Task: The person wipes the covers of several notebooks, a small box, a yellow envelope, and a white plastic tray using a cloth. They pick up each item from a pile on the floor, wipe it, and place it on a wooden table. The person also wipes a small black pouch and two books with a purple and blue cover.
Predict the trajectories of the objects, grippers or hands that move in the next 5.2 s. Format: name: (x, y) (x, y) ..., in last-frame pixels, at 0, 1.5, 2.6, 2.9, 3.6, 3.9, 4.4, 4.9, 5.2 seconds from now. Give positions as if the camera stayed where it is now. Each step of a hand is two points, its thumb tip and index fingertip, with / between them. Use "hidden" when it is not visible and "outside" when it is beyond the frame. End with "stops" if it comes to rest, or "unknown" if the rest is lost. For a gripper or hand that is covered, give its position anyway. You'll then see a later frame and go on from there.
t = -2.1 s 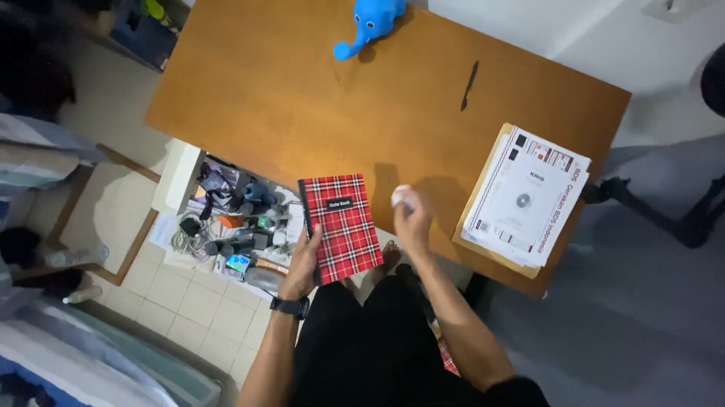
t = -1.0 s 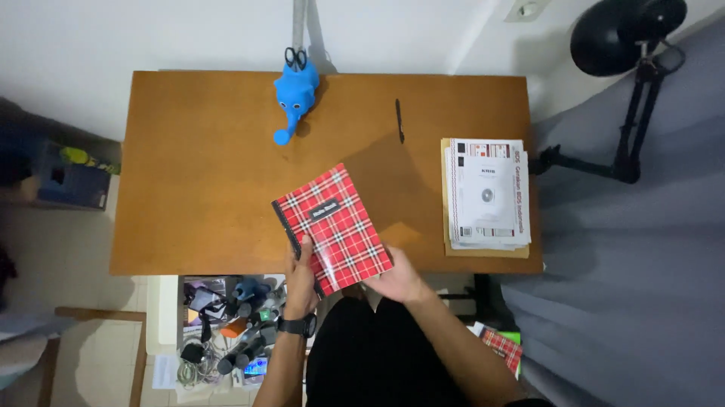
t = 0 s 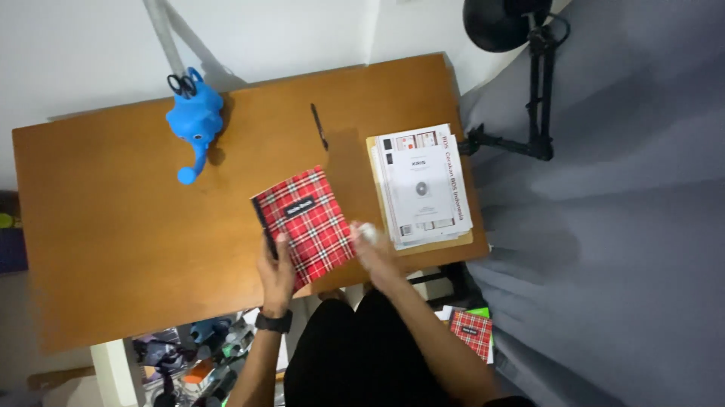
red plaid notebook: (306, 226) (419, 200) stops
red plaid notebook: (471, 335) (471, 335) (471, 335) (467, 341) (458, 340) (455, 339) (459, 352) (457, 400) outside
white cloth: (367, 233) (332, 252) stops
left hand: (288, 235)/(280, 225) (352, 334)/(355, 325) outside outside outside outside outside outside outside
right hand: (350, 227)/(356, 224) (456, 263)/(455, 256) (468, 363)/(477, 363) (467, 365)/(468, 368) (455, 359)/(464, 363) (460, 357)/(460, 364) (458, 374)/(455, 375) outside/(480, 406) outside

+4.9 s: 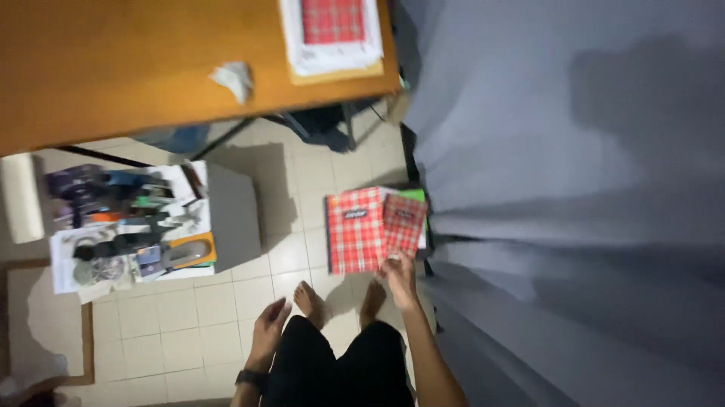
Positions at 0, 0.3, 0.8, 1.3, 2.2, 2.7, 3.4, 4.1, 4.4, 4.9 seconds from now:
red plaid notebook: (355, 231) (244, 241) (109, 137) (93, 78) (114, 17) (102, 37) (51, 22) outside (290, 38) (334, 9)
white cloth: (233, 79) (233, 79) (235, 78) (138, 40) (96, 12) outside (123, 84) (174, 78) (192, 77) (192, 77)
left hand: (290, 305)/(286, 298) (228, 247)/(232, 240) (91, 138)/(123, 141) (73, 72)/(111, 75) (73, 13)/(107, 29) (57, 31)/(86, 36) (0, 33)/(25, 30) outside (265, 39)/(261, 36) (318, 26)/(310, 8)
right hand: (383, 260)/(386, 250) (297, 247)/(302, 246) (229, 83)/(227, 67) (118, 54)/(107, 25) outside/(144, 4) outside (46, 31)/(65, 22) (163, 16)/(184, 8) (312, 36)/(316, 20) (350, 29)/(360, 15)

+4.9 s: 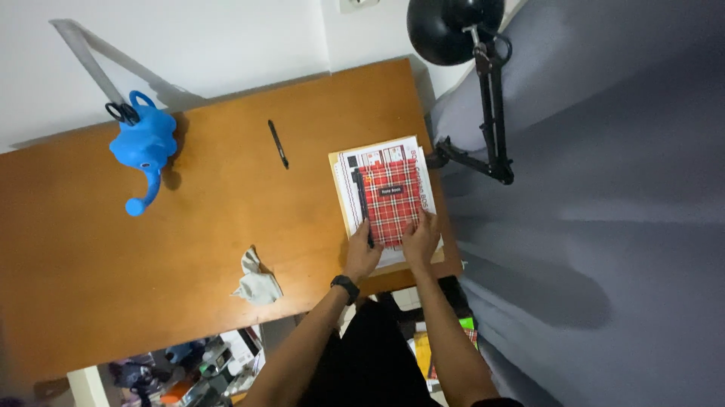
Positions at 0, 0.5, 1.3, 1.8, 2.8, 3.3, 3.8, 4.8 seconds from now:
red plaid notebook: (468, 341) (468, 341) (468, 341) (452, 352) outside outside outside (208, 337)
left hand: (385, 244)/(372, 217) (350, 286)/(348, 269) outside outside outside outside outside/(178, 404) (136, 363)/(169, 338)
right hand: (409, 223)/(418, 208) (410, 265)/(414, 252) outside (457, 381)/(466, 380) outside (300, 390)/(302, 379) (261, 289)/(250, 282) (262, 296)/(250, 293)

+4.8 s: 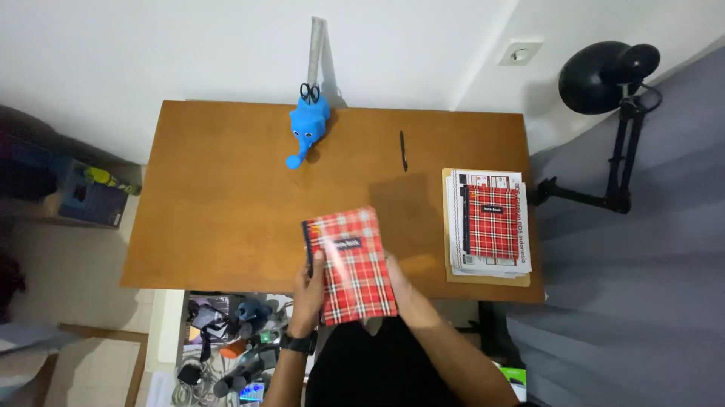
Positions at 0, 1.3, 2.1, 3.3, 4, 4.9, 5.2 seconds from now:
red plaid notebook: (350, 267) (341, 227) (492, 215) (490, 235) stops
small white printed envelope: (511, 406) (511, 406) (511, 406) (511, 406) (511, 406) outside outside
left hand: (329, 250)/(335, 250) (315, 223)/(318, 216) (484, 235)/(473, 215) outside outside outside outside
right hand: (385, 255)/(376, 250) (388, 243)/(381, 245) (504, 247)/(508, 237) outside outside outside outside

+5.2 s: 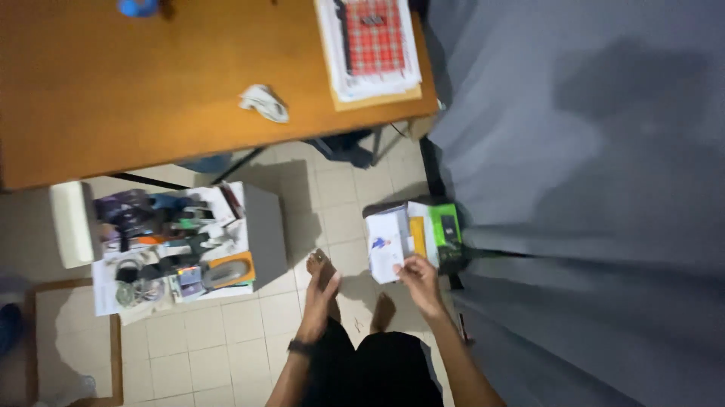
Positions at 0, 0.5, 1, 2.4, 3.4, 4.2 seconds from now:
white cloth: (264, 103) (264, 103) (264, 103) (289, 82) hidden (271, 99)
small white printed envelope: (387, 244) (243, 198) (207, 159) (258, 81) (296, 63) (372, 35)
left hand: (338, 275)/(325, 262) (224, 189)/(232, 186) (181, 144)/(181, 144) (237, 53)/(241, 63) (279, 36)/(279, 41) (258, 208)/(262, 207)
right hand: (392, 265)/(397, 266) (249, 217)/(273, 204) (202, 155)/(212, 148) (268, 53)/(263, 50) (300, 52)/(311, 48) (374, 82)/(391, 66)

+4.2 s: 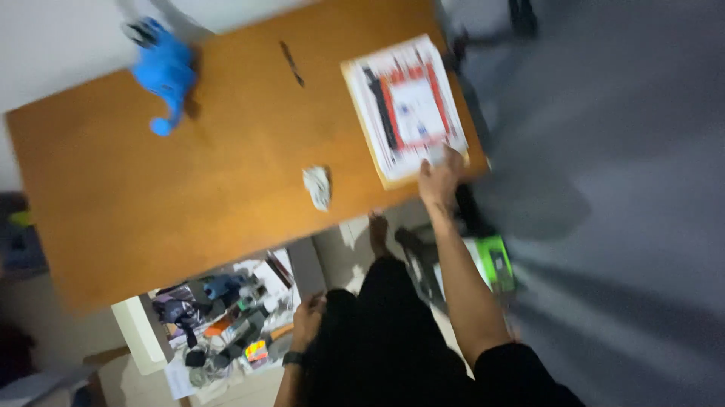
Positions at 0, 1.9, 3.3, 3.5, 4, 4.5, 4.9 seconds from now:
white cloth: (317, 185) (317, 185) (317, 185) (314, 182) (272, 162) (268, 170) (238, 184)
green and black power bank box: (495, 265) (498, 272) (290, 299) (288, 270) (297, 201) (277, 172) (268, 163)
left hand: (324, 300)/(324, 293) outside (265, 316)/(267, 306) (262, 279)/(268, 271) (273, 191)/(274, 188) (237, 171)/(256, 171) (174, 181)/(237, 163)
right hand: (425, 164)/(442, 147) (492, 304)/(512, 285) (314, 224)/(313, 202) (305, 199)/(302, 173) (273, 185)/(252, 169) (257, 182)/(240, 178) (233, 211)/(209, 191)

